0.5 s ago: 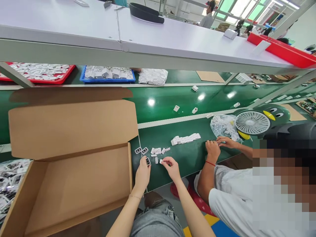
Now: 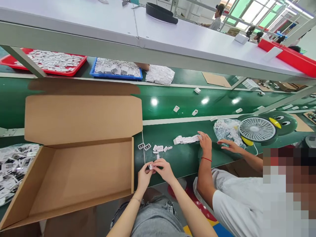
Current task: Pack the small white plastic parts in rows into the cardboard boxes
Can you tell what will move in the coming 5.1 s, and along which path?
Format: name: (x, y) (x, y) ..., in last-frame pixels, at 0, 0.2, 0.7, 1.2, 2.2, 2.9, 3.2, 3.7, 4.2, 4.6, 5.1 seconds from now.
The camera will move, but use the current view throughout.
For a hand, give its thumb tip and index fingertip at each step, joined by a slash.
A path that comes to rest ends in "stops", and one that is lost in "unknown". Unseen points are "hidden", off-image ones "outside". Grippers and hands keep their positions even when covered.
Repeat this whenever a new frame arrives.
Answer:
white plastic housing: (147, 147) (147, 147) (147, 147) (147, 147) (151, 153) stops
white plastic housing: (141, 146) (141, 146) (141, 146) (141, 146) (141, 146) (141, 146) (141, 146) (141, 146) (141, 146) (141, 145) (169, 173)
left hand: (154, 168)/(153, 163) (153, 169)/(152, 163) (150, 167)/(153, 163) (150, 167)/(151, 162) (153, 156)/(152, 151) (151, 154)/(152, 151) (151, 153)/(152, 152) (150, 153)/(151, 151) (151, 153)/(151, 151) (142, 148)/(139, 141) (167, 174)/(170, 169)
right hand: (154, 167)/(152, 166) (153, 167)/(150, 167) (153, 167)/(151, 165) (156, 165)/(152, 161) (162, 152)/(159, 148) (152, 154)/(148, 151) (153, 154)/(149, 151) (153, 154)/(149, 151) (153, 154)/(150, 151) (162, 154)/(158, 150) (179, 160)/(176, 157)

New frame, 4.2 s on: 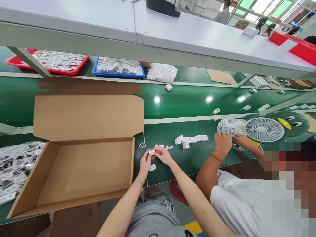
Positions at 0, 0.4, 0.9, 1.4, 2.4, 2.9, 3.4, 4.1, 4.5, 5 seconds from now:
white plastic housing: (142, 145) (142, 145) (169, 174) (169, 167) stops
small white plastic insert: hidden hidden (177, 160) (171, 167) hidden hidden hidden hidden hidden hidden
left hand: (152, 153)/(152, 150) (142, 148)/(140, 141) (167, 175)/(170, 170) (172, 170)/(172, 165) (171, 168)/(172, 165) (171, 168)/(173, 165) (171, 168)/(172, 165) (171, 168)/(172, 165) (171, 167)/(172, 165) (158, 176)/(156, 164)
right hand: (153, 154)/(151, 151) (162, 155)/(158, 150) (179, 161)/(177, 157) (172, 170)/(171, 166) (171, 169)/(169, 166) (171, 170)/(168, 167) (171, 170)/(168, 165) (173, 169)/(170, 168) (173, 168)/(170, 165) (170, 173)/(170, 162)

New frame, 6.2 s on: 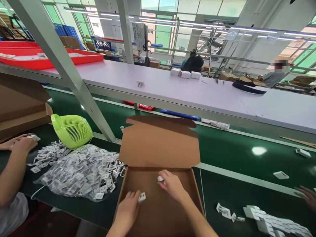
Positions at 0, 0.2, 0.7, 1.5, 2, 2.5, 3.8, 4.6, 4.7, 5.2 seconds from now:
white plastic housing: (142, 197) (131, 170) (128, 167) (122, 160) (151, 158) (151, 158) (151, 158) (151, 158) hidden hidden
white plastic housing: hidden hidden (137, 175) (143, 167) (143, 167) (143, 167) (143, 167) (143, 167) hidden hidden
white plastic housing: (160, 178) (134, 169) (134, 167) (134, 165) (162, 162) (162, 162) (162, 162) (162, 162) hidden hidden
small bunch of white plastic parts: hidden hidden hidden hidden hidden (276, 213) (143, 180) (142, 171) (142, 169) hidden
left hand: (134, 194)/(139, 189) (129, 175)/(132, 172) (131, 172)/(137, 166) (128, 170)/(131, 165) (134, 165)/(136, 160) (203, 182)/(207, 178) (135, 178)/(140, 170) (136, 171)/(140, 165) (136, 172)/(139, 164) (225, 195)/(226, 189)
right hand: (161, 182)/(160, 176) (141, 182)/(139, 174) (140, 179)/(138, 173) (145, 176)/(147, 167) (159, 177)/(159, 171) (264, 217)/(297, 229) (147, 189)/(146, 175) (144, 180)/(145, 168) (143, 179)/(146, 167) (245, 212)/(247, 203)

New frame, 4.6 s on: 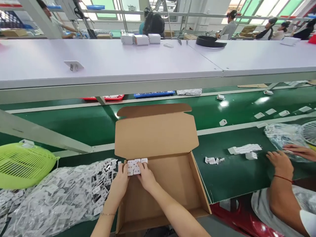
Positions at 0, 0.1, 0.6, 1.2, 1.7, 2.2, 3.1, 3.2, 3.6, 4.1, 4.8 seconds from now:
stack of white plastic parts: (237, 150) (237, 150) (237, 150) (241, 141) (242, 142) (208, 147) (129, 203) (129, 202) (162, 195) (158, 161) hidden
handful of white plastic parts: (251, 156) (251, 156) (251, 156) (245, 146) (241, 149) (246, 156) (146, 173) (145, 172) (172, 174) (157, 174) (154, 174)
left hand: (127, 174)/(129, 166) (127, 175)/(128, 166) (210, 154)/(209, 149) (241, 145)/(241, 139) (242, 145)/(240, 140) (214, 151)/(206, 143) (130, 208)/(128, 197) (130, 208)/(128, 196) (160, 199)/(165, 188) (155, 169)/(162, 170) (156, 165)/(162, 163)
right hand: (139, 176)/(137, 165) (138, 176)/(137, 164) (225, 158)/(224, 150) (246, 146)/(246, 138) (245, 146)/(243, 139) (248, 152)/(245, 147) (145, 180)/(145, 170) (145, 179)/(145, 170) (171, 176)/(169, 173) (157, 179)/(161, 164) (151, 177)/(158, 163)

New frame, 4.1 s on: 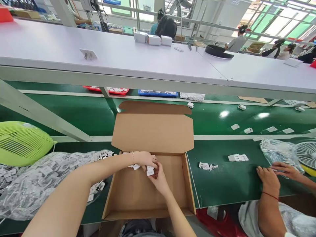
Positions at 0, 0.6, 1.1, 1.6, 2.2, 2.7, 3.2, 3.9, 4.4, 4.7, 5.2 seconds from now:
stack of white plastic parts: (153, 158) hidden hidden hidden (144, 160) hidden hidden hidden hidden hidden hidden
handful of white plastic parts: (150, 170) (146, 170) (151, 168) (148, 165) (156, 163) (150, 151) hidden hidden hidden hidden hidden
row of white plastic parts: (238, 158) (238, 158) (238, 158) (238, 158) (238, 158) (238, 158) (238, 158) (220, 157) (170, 173) (155, 170) (163, 170)
left hand: (148, 165)/(155, 167) (150, 162)/(156, 160) (152, 159)/(159, 162) unknown
right hand: (150, 175)/(155, 162) (144, 172)/(152, 160) (147, 169)/(154, 159) (147, 171)/(152, 158) (154, 165)/(156, 157) (149, 157)/(153, 150) (224, 159)/(219, 153) (231, 157)/(228, 151) (179, 176)/(174, 166) (156, 175)/(158, 169) (161, 170)/(163, 167)

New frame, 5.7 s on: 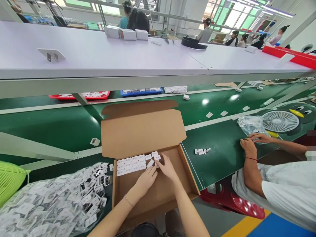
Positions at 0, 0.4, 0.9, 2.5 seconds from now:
left hand: (152, 176)/(157, 174) (149, 184)/(156, 180) (149, 176)/(154, 172) unknown
right hand: (159, 162)/(161, 154) (150, 167)/(148, 166) (153, 164)/(150, 159) (186, 132)/(183, 126)

